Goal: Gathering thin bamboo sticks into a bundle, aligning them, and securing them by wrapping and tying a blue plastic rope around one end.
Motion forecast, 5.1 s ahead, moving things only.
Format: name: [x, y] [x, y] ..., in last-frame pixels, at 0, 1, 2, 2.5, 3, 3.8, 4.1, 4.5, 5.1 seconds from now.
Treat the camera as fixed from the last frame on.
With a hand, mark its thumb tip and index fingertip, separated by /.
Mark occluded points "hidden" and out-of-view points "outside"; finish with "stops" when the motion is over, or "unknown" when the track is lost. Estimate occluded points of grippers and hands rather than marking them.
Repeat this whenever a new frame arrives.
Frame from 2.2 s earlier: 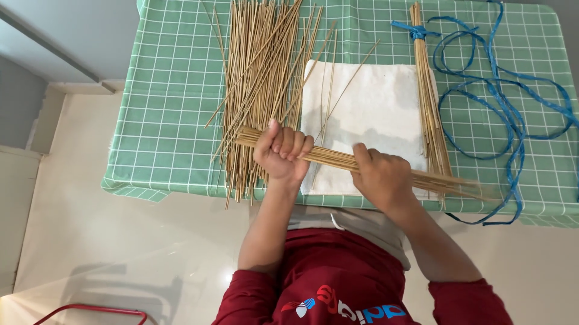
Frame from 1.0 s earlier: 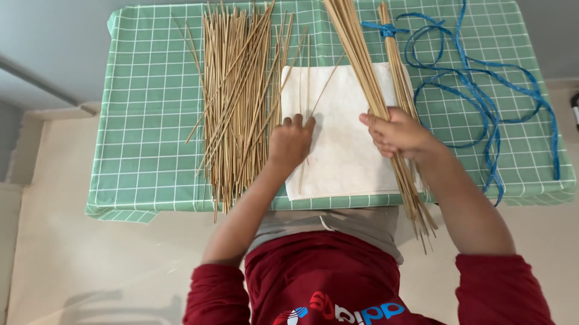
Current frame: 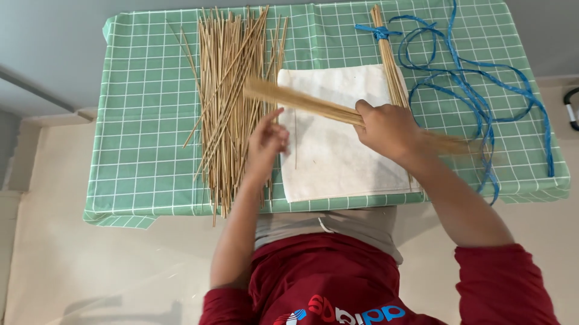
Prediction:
bundle of bamboo sticks: [362, 118] [341, 128] [343, 141] [339, 143] [338, 145] [337, 141] [335, 143] [337, 143] [342, 145]
blue plastic rope: [457, 88] [457, 88] [497, 86] hidden hidden [424, 72] [421, 73] [421, 70] [420, 44]
blue plastic rope: [475, 70] [475, 70] [511, 52] hidden hidden [495, 51] [495, 51] [495, 51] [468, 53]
blue plastic rope with dark end: [489, 167] [489, 167] [505, 155] hidden hidden [499, 115] [500, 117] [499, 114] [468, 87]
left hand: [286, 130]/[282, 109] [254, 112]/[260, 134] [250, 114]/[256, 137] [247, 120]/[253, 142] [252, 122]/[258, 142] [252, 122]/[257, 141] [252, 124]/[257, 142] stops
right hand: [366, 121]/[361, 113] [334, 133]/[330, 119] [551, 68]/[553, 68] unknown

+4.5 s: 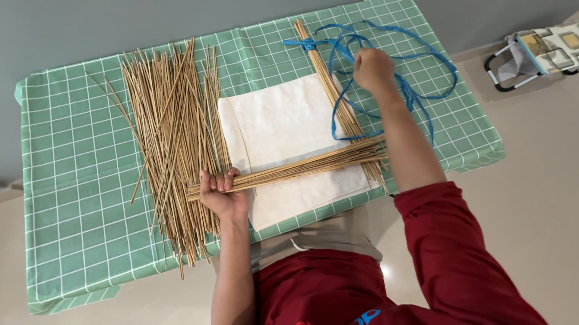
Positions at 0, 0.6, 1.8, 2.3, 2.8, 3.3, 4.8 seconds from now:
bundle of bamboo sticks: [289, 170] [295, 170] [290, 174] [297, 170] [300, 173] [298, 175] [323, 166]
blue plastic rope: [351, 81] [340, 65] [256, 90] [221, 136] [205, 129] [207, 132] [217, 141]
blue plastic rope: [405, 59] [380, 68] [354, 99] stops
blue plastic rope with dark end: [423, 110] [386, 101] [372, 171] [389, 202] [389, 202] hidden hidden
left hand: [200, 171]/[209, 190] [200, 174]/[209, 194] [203, 164]/[214, 185] [188, 166]/[216, 169] [198, 158]/[218, 175] [195, 160]/[214, 177] [211, 160]/[233, 180]
right hand: [362, 67]/[359, 67] [352, 8]/[352, 12] [268, 61]/[253, 50] [229, 169]/[227, 168] [271, 162]/[266, 145] [416, 197]/[419, 198] [296, 159]/[286, 160]

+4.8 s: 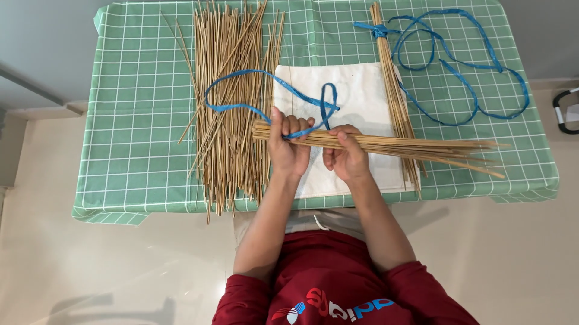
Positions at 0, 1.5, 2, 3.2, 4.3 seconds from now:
bundle of bamboo sticks: [373, 144] [398, 146] [405, 146] [398, 137] [406, 152]
blue plastic rope: [276, 95] [276, 94] [297, 125] [299, 122] [311, 126]
left hand: [269, 110]/[284, 134] [277, 118]/[262, 100] [287, 132]/[294, 143] [309, 137]/[275, 139] [310, 135]/[312, 132]
right hand: [344, 134]/[333, 133] [365, 122]/[358, 120] [369, 121]/[361, 118] [365, 120]/[358, 118] [365, 129]/[360, 129]

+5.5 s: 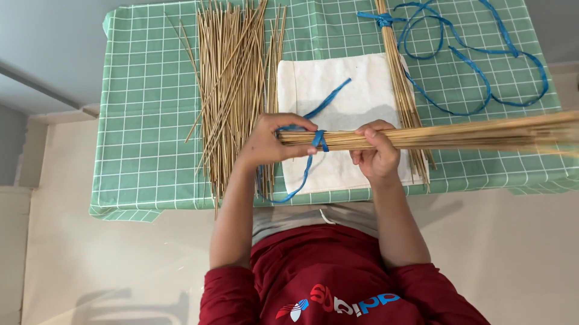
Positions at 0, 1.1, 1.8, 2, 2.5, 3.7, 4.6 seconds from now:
bundle of bamboo sticks: [425, 137] [409, 146] [410, 146] [405, 149] [386, 151] [308, 105] [298, 133]
blue plastic rope: [318, 142] [337, 134] [324, 132] [321, 131] [306, 106] [340, 94] [317, 123]
left hand: [317, 148]/[314, 126] [338, 148]/[289, 113] [333, 142]/[320, 134] [315, 131]/[319, 115] [298, 113]/[301, 106] [303, 125]/[313, 97] [267, 149]/[273, 126]
right hand: [369, 132]/[363, 132] [368, 128]/[360, 128] [353, 124]/[348, 127] [344, 125]/[339, 129] [316, 102]/[314, 101] [330, 77]/[313, 62] [381, 78]/[374, 75]

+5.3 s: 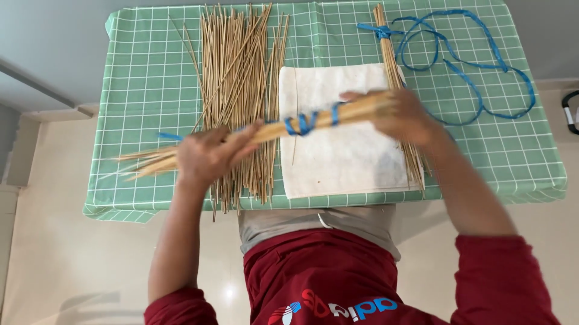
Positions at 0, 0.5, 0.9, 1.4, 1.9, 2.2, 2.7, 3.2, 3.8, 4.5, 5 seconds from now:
bundle of bamboo sticks: [267, 133] [277, 173] [272, 138] [292, 164] [261, 150] [256, 160] [251, 165] [258, 164] [272, 156] [281, 153] [260, 93]
blue plastic rope: [309, 122] [333, 176] [321, 116] [340, 160] [328, 136] [330, 144] [336, 145] [363, 148] [361, 134] [342, 125] [347, 123]
left hand: [255, 140]/[259, 122] [279, 177]/[288, 159] [270, 148]/[273, 129] [275, 170]/[283, 149] [274, 153]/[284, 132] [278, 161]/[288, 140] [284, 160]/[288, 139] [287, 163]/[295, 140] [292, 151]/[292, 135] [319, 89]/[320, 85] [329, 162]/[337, 161]
right hand: [388, 120]/[351, 102] [344, 147]/[340, 139] [331, 136]/[326, 131] [355, 109]/[349, 108] [346, 133]/[347, 130] [346, 130]/[336, 133] [321, 155]/[318, 137] [353, 152]/[351, 136] [355, 139]/[355, 129] [353, 138]/[349, 129] [351, 121]/[354, 113]

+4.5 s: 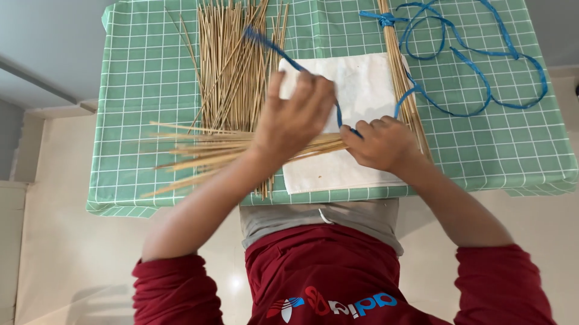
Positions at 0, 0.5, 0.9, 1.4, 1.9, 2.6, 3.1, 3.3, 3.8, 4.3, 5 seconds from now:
bundle of bamboo sticks: [280, 151] [258, 90] [238, 172] [260, 172] [245, 107] [231, 122] [240, 132] [245, 135] [232, 132] [240, 132] [244, 131]
blue plastic rope: [342, 122] [347, 120] [340, 158] [349, 151] [363, 121] [332, 136] [329, 136] [329, 135] [330, 134] [315, 131] [313, 134]
left hand: [318, 86]/[319, 82] [330, 161]/[337, 159] [325, 131]/[321, 136] [308, 133]/[323, 155] [302, 151]/[298, 115] [284, 114]/[304, 129] [315, 127]/[315, 128] [326, 139]/[316, 133] [317, 128]/[303, 130] [300, 125]/[288, 128] [299, 127]/[287, 129]
right hand: [354, 135]/[350, 127] [352, 118]/[355, 110] [336, 159]/[328, 139] [345, 157]/[342, 147] [359, 129]/[351, 112] [324, 140]/[336, 119] [331, 133]/[337, 124] [325, 131]/[334, 124] [318, 153]/[339, 114] [388, 135]/[385, 96] [353, 123]/[348, 103]

